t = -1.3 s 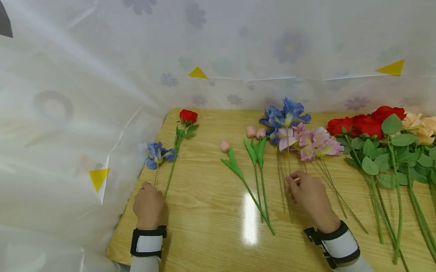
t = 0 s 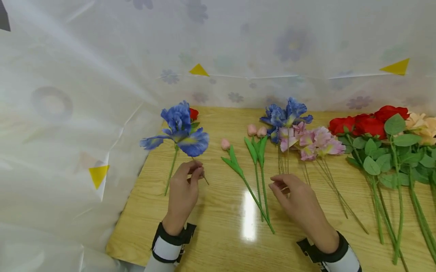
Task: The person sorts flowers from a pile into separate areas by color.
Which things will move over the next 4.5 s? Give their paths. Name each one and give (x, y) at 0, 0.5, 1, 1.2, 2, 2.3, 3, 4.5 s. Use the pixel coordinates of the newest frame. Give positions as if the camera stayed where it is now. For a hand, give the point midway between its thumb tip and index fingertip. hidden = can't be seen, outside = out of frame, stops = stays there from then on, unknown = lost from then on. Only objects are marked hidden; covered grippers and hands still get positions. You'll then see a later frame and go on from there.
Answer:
blue iris with thin stem: (179, 134) (222, 127) (228, 129) (259, 114) (289, 117) (286, 121) (267, 131) (269, 134)
red rose with leafy stem: (178, 145) (178, 145) (178, 145) (178, 145) (178, 145) (189, 135) (180, 117) (326, 92)
left hand: (203, 168) (249, 177) (256, 182) (238, 175) (174, 184) (175, 187) (188, 182) (262, 188)
right hand: (272, 183) (255, 193) (258, 196) (269, 187) (290, 176) (291, 181) (288, 187) (316, 180)

